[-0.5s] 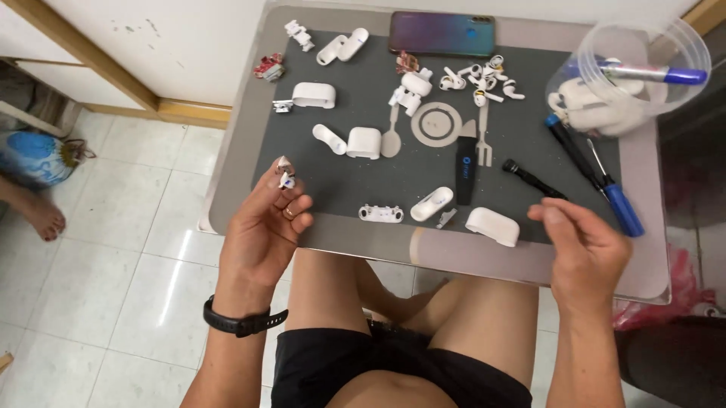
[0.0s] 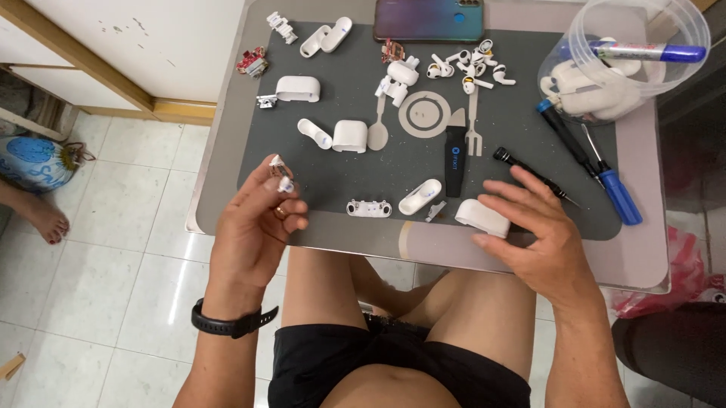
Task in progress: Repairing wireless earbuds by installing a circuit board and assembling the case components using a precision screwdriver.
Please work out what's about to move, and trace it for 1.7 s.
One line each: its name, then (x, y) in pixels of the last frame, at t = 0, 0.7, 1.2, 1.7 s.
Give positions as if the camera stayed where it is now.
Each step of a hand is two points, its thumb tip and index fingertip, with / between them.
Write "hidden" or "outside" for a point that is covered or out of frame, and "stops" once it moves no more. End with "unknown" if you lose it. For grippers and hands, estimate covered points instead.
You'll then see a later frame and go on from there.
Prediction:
small circuit board with battery: (282, 177) (326, 202) stops
left hand: (274, 181)/(283, 157) (309, 200)/(322, 168) (243, 168)/(249, 152) (260, 171)/(265, 157)
right hand: (479, 243)/(481, 207) (484, 234)/(491, 194) (485, 224)/(489, 194) (489, 224)/(494, 193)

